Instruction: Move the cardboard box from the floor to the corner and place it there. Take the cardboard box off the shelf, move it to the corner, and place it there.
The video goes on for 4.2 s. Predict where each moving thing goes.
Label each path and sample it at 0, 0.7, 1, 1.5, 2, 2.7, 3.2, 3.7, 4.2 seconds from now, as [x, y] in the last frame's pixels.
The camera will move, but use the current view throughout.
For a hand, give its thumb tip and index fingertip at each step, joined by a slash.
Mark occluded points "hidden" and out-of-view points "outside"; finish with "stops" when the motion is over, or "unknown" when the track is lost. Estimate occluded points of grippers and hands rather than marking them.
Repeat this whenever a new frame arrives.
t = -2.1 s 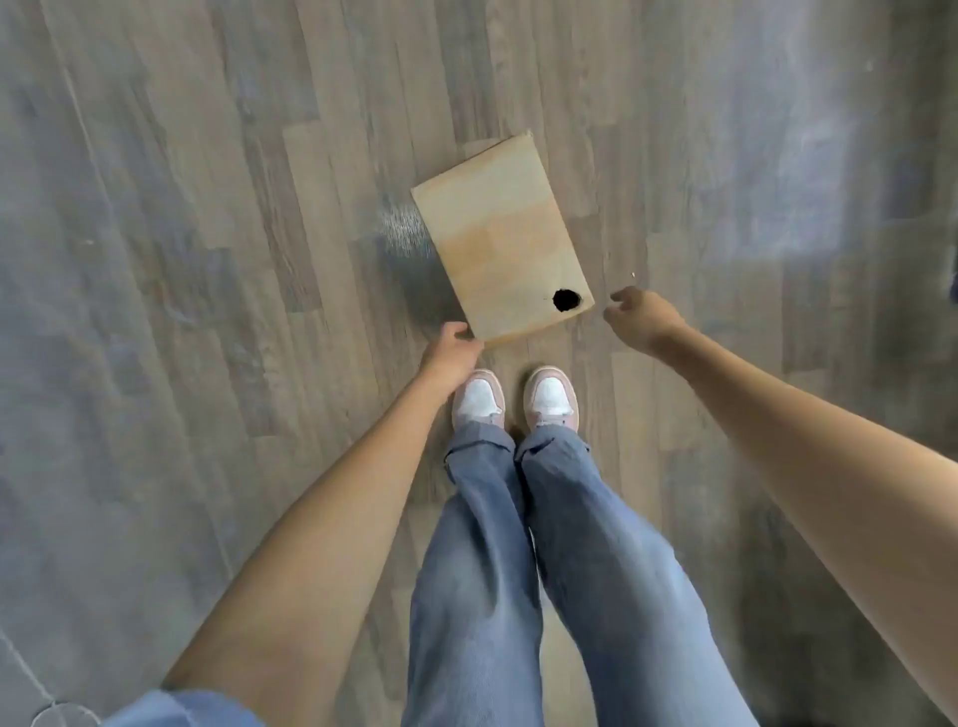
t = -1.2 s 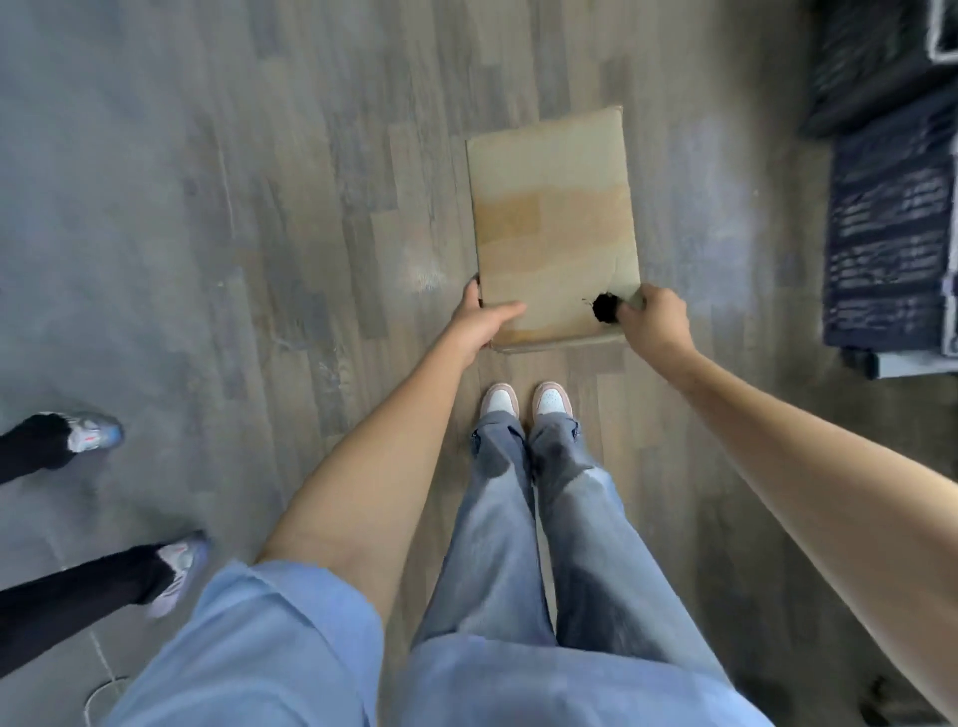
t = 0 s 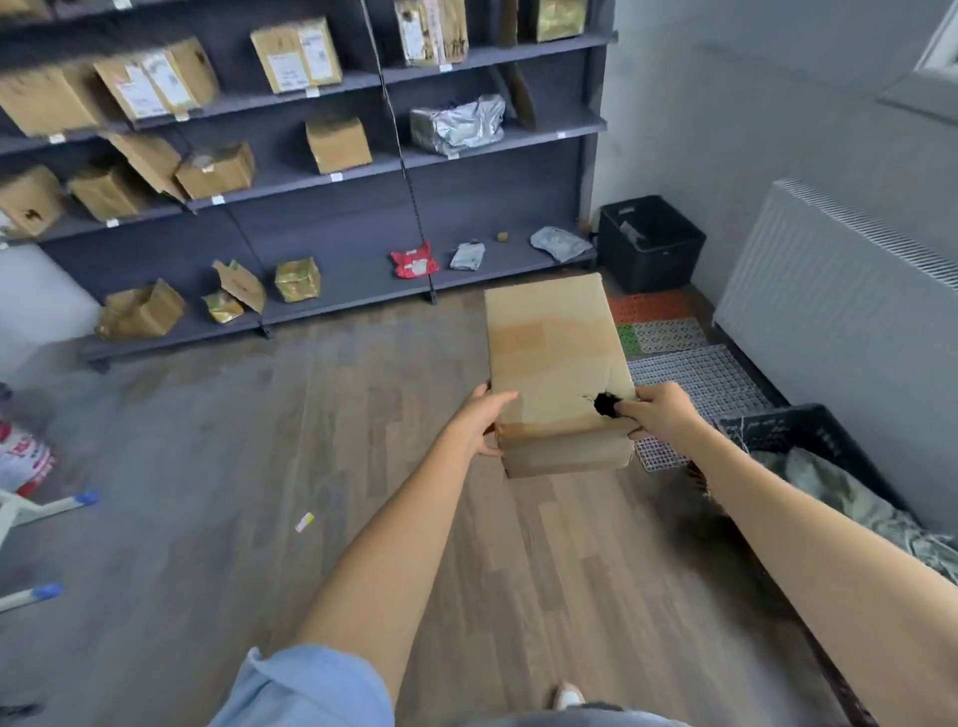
small cardboard box with a hole: [557, 367] [582, 264] [671, 287] [735, 318] [729, 399] [760, 433] stops
left hand: [518, 391]/[494, 381] [538, 240]/[544, 237] [627, 242]/[633, 240] [709, 250]/[710, 255] [699, 342]/[696, 342] [728, 386]/[730, 376] [729, 259]/[734, 267] [630, 155]/[632, 165] [449, 86]/[451, 94]
right hand: [619, 406]/[624, 421] [598, 250]/[607, 252] [679, 264]/[687, 279] [753, 281]/[752, 295] [723, 365]/[730, 373] [740, 398]/[753, 402] [763, 260]/[767, 265] [682, 145]/[678, 156] [505, 65]/[504, 75]

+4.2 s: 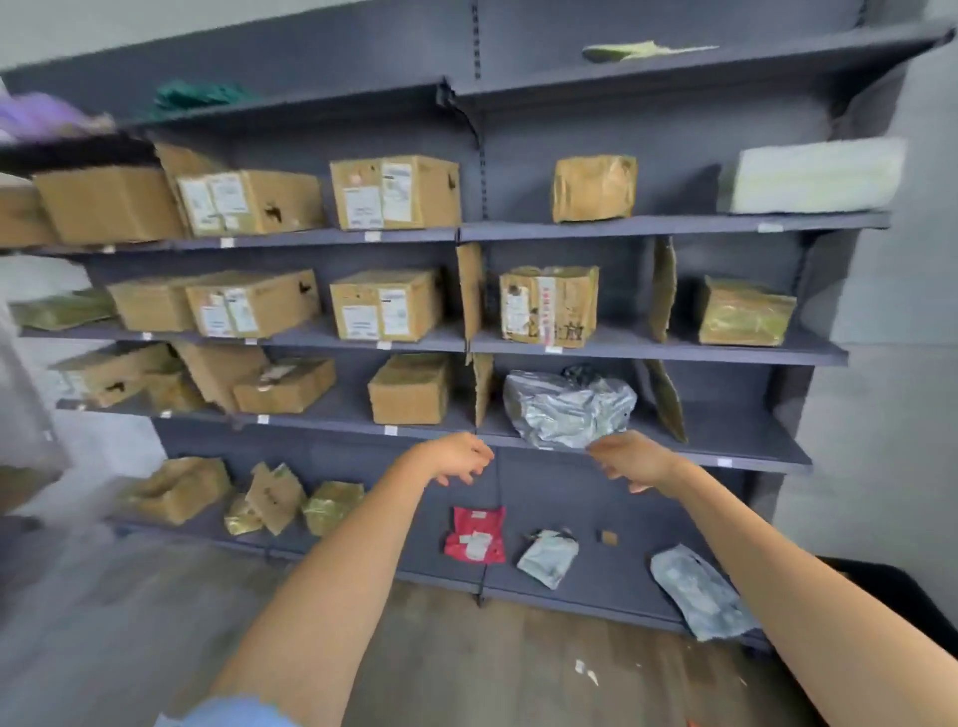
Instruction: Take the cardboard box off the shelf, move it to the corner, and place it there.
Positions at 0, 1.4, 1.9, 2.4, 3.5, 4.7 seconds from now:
cardboard box with a plain white sticker: [386, 304] [366, 293] [354, 297] [350, 307] [404, 423] outside
left hand: [481, 454]/[491, 457] [335, 273]/[335, 277] [336, 274]/[343, 272] [333, 282]/[340, 290] [400, 419]/[403, 416] outside
right hand: [600, 452]/[601, 456] [395, 285]/[405, 286] [394, 265]/[406, 289] [387, 291]/[390, 303] [439, 427]/[461, 437] outside

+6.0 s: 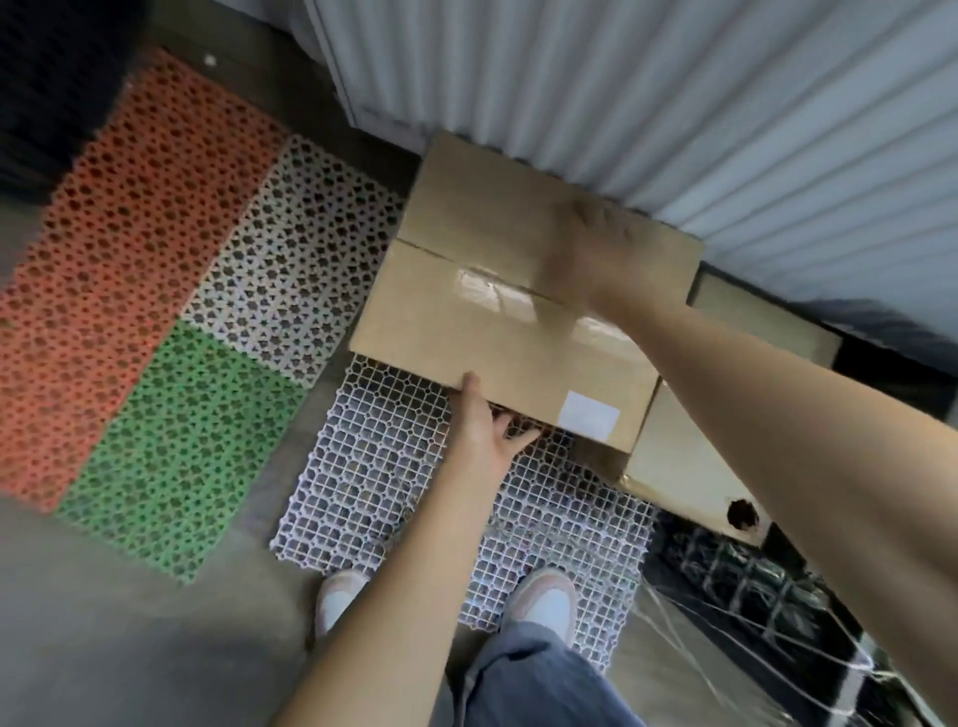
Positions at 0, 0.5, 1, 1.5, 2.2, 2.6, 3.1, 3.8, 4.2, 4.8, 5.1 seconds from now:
cardboard box with a plain white sticker: [524, 292] [546, 286] stops
left hand: [474, 372]/[477, 383] [486, 451]/[459, 417] unknown
right hand: [550, 259]/[563, 199] [647, 443]/[639, 353] unknown

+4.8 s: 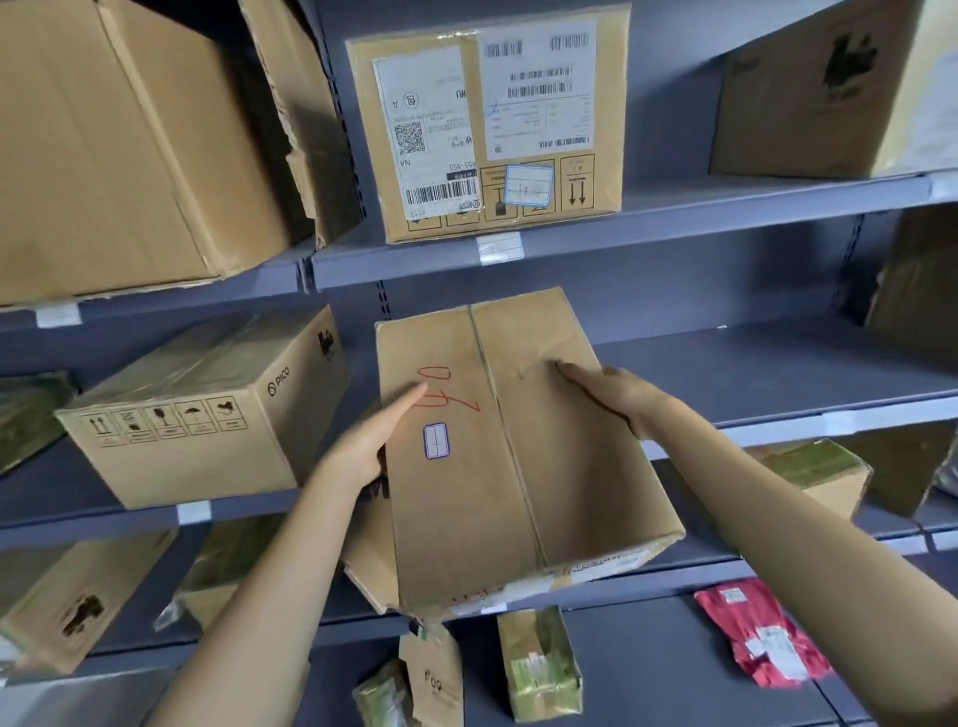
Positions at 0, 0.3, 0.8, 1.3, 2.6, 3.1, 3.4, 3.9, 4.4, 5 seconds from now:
cardboard box with red writing and a blue-edged sticker: [516, 450] [624, 521] outside outside outside outside outside outside stops
left hand: [434, 383]/[430, 392] [582, 471]/[563, 470] outside outside outside outside outside outside outside unknown
right hand: [558, 355]/[567, 381] [728, 443]/[715, 457] unknown

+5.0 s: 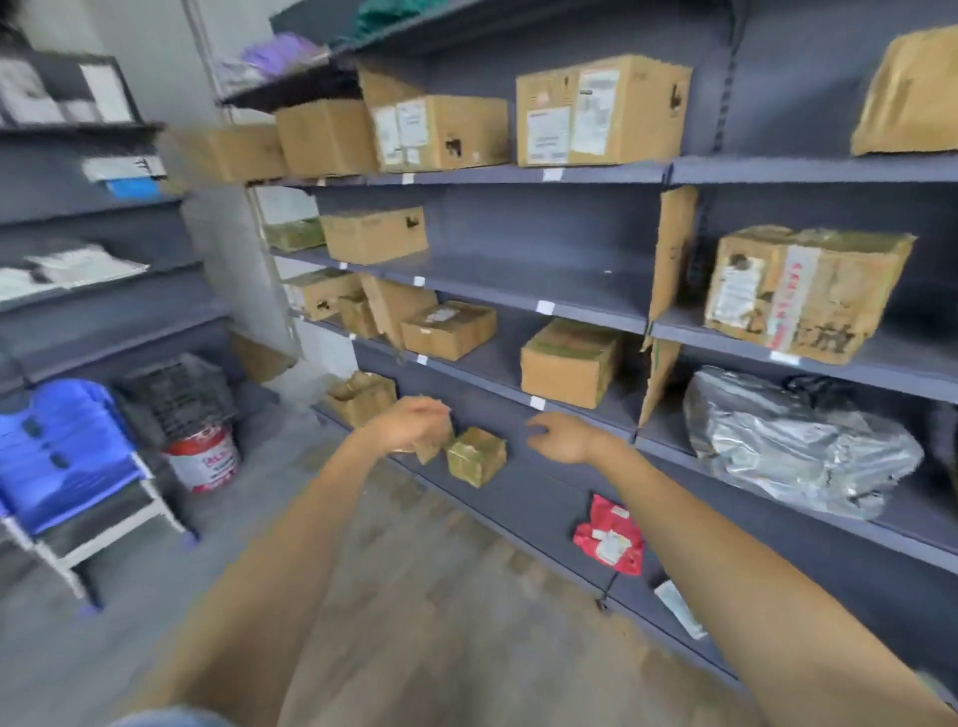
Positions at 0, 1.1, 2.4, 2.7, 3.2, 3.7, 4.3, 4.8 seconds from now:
cardboard box with yellow tape and red print: [570, 363] [570, 363] [535, 385] [533, 392] [581, 454] outside outside hidden
left hand: [440, 416]/[446, 408] [482, 373]/[485, 381] [513, 342]/[518, 369] [524, 364]/[522, 383] [574, 432]/[579, 442] [694, 717]/outside outside outside
right hand: [539, 431]/[549, 456] [554, 380]/[572, 374] [577, 371]/[573, 393] [557, 386]/[563, 396] [599, 461]/[616, 476] outside unknown

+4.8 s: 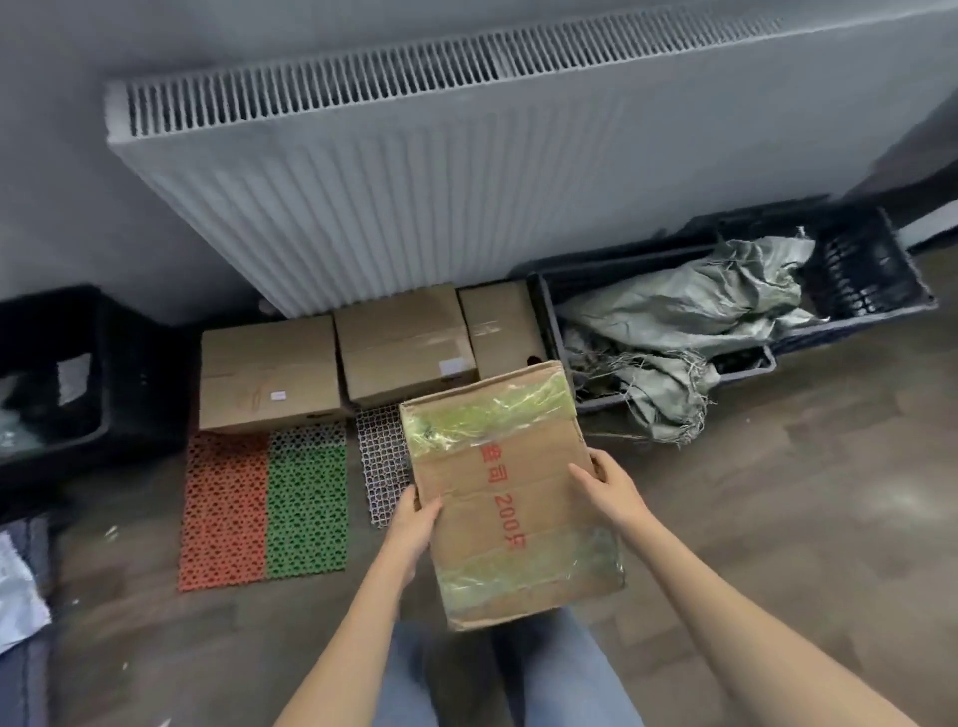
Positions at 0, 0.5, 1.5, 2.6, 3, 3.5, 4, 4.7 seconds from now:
cardboard box with yellow tape and red print: [512, 495] [497, 449] [520, 439] [583, 570] hidden hidden hidden hidden
left hand: [442, 496]/[429, 484] [460, 463]/[459, 456] [496, 473]/[487, 472] outside unknown
right hand: [570, 465]/[575, 450] [537, 436]/[536, 424] [533, 489]/[534, 495] [94, 524]/[125, 508] unknown

